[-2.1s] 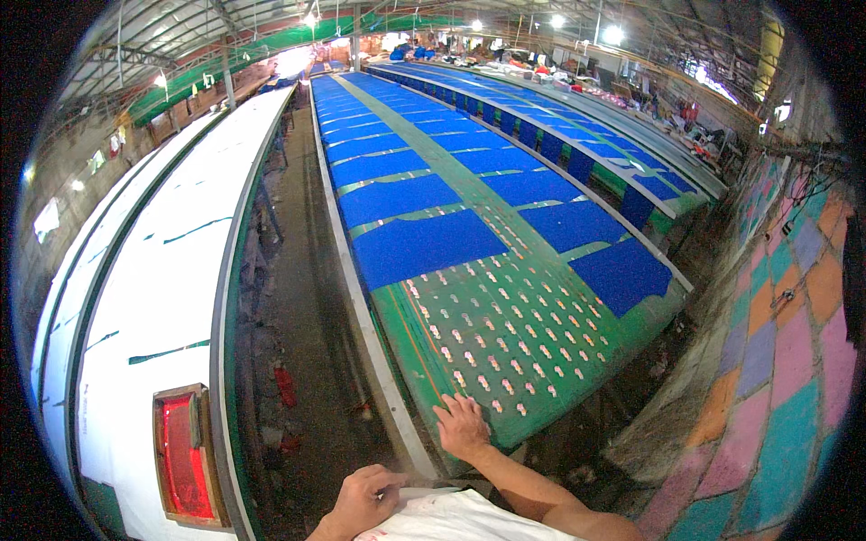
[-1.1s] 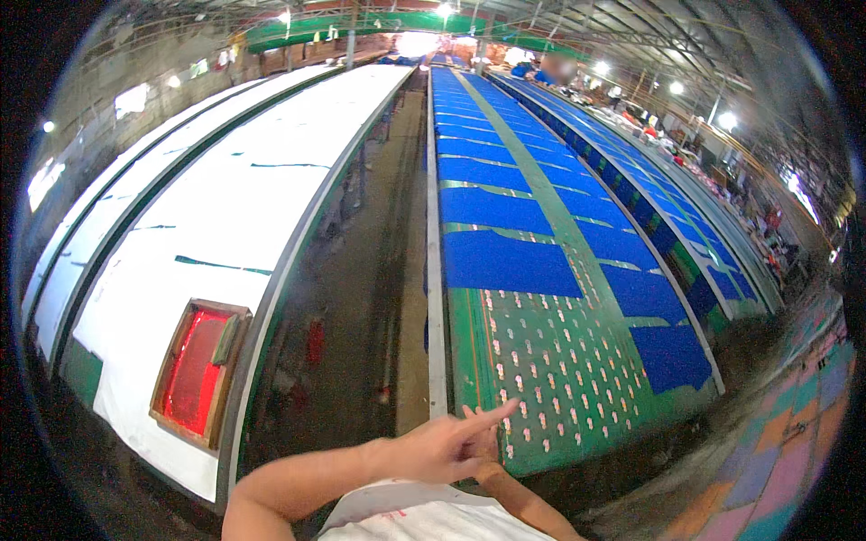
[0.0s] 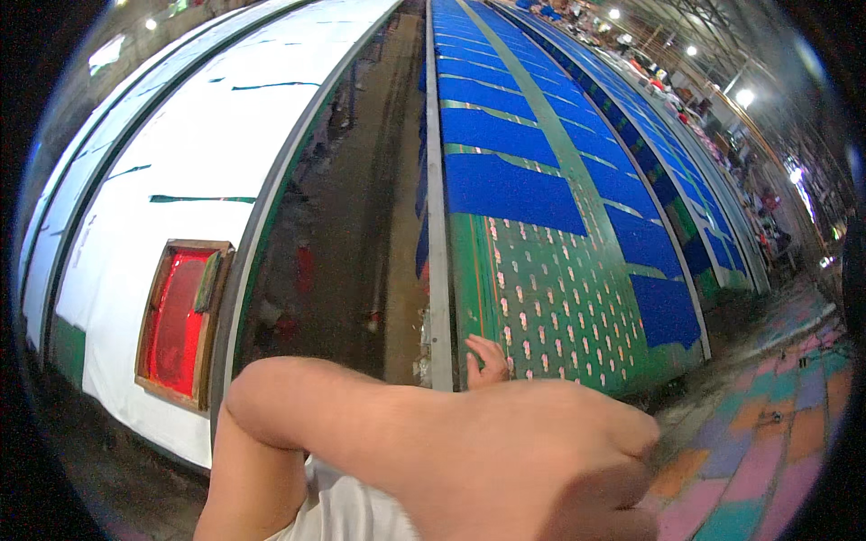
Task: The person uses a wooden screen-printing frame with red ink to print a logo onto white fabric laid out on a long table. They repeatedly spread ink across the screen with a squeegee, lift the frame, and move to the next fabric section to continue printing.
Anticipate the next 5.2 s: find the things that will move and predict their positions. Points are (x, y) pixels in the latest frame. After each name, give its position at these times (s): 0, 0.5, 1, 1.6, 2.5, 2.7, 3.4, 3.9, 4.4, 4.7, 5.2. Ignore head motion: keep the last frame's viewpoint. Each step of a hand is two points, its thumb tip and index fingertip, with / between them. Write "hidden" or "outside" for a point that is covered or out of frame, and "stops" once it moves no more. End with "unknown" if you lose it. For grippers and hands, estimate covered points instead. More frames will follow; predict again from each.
green-edged squeegee: (207, 283) (207, 283) (207, 283) (209, 291) (166, 354) (185, 361) (167, 365) (192, 293) (201, 299) (167, 349) (190, 361)
left hand: outside (209, 340)/(201, 328) (175, 342)/(166, 331) (166, 398)/(160, 394) (169, 390)/(155, 385) (170, 391)/(155, 386) (169, 396)/(151, 391) (169, 401)/(158, 397) (170, 402)/(160, 396) (167, 391)/(159, 386) (170, 384)/(160, 380)
right hand: (469, 356)/(468, 342) (361, 327)/(351, 318) (248, 311)/(238, 303) (224, 269)/(211, 280) (174, 330)/(164, 346) (199, 338)/(184, 355) (170, 338)/(163, 355) (200, 272)/(192, 292) (216, 275)/(203, 288) (175, 321)/(166, 339) (201, 334)/(188, 353)

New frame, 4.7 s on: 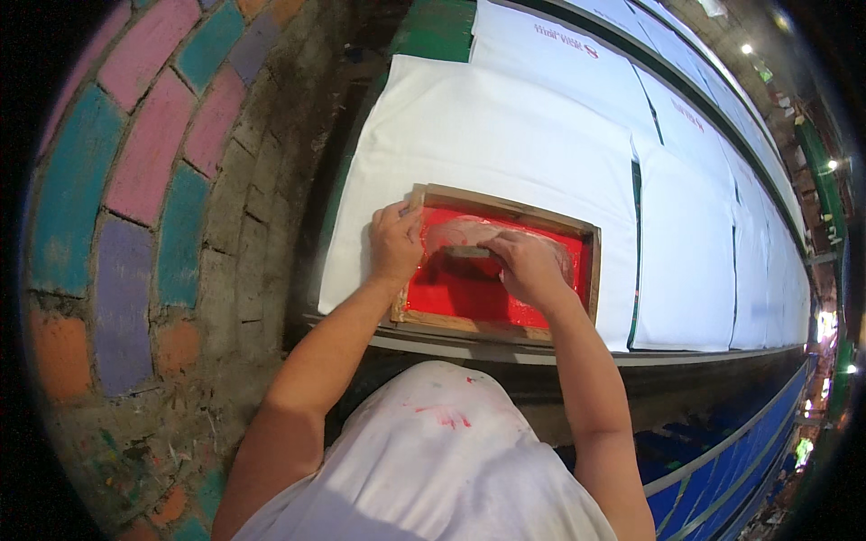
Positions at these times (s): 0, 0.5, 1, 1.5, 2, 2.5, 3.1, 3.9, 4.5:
green-edged squeegee: (470, 248) (445, 280) (452, 234) (506, 251) (537, 281) (547, 287) (585, 269) (431, 261) (444, 241)
left hand: (415, 222)/(420, 209) (424, 229)/(429, 213) (420, 226)/(424, 210) (413, 224)/(418, 210) (405, 224)/(410, 211) (396, 229)/(404, 212) (394, 240)/(409, 222) (404, 254)/(419, 235) (407, 254)/(418, 237)
right hand: (506, 262)/(483, 245) (490, 302)/(466, 278) (489, 251)/(467, 231) (538, 270)/(517, 251) (564, 298)/(543, 280) (561, 307)/(544, 288) (579, 286)/(585, 279) (464, 290)/(450, 257) (487, 263)/(464, 238)

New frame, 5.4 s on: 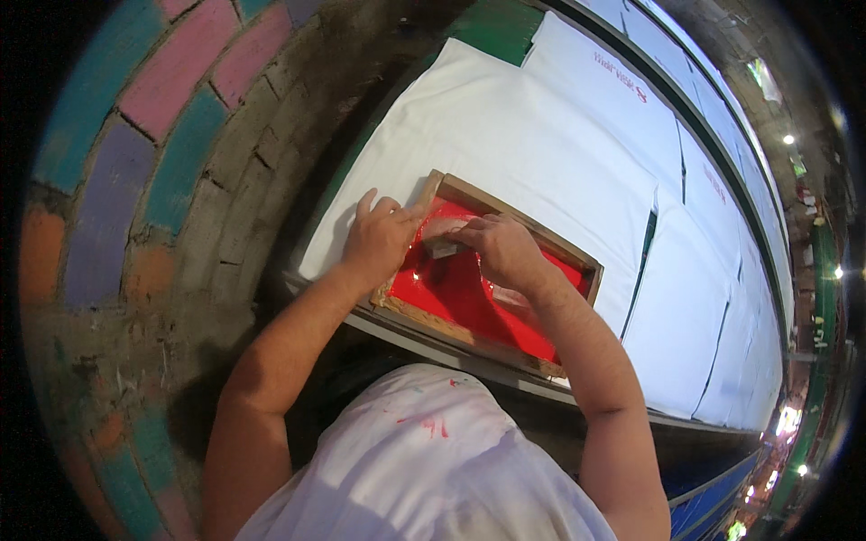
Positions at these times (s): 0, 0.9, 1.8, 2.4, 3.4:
green-edged squeegee: (445, 241) (521, 330) (454, 277) (453, 248) (511, 335)
right hand: (481, 250)/(454, 235) (539, 348)/(527, 326) (484, 299)/(461, 271) (485, 261)/(460, 241) (522, 353)/(519, 330)

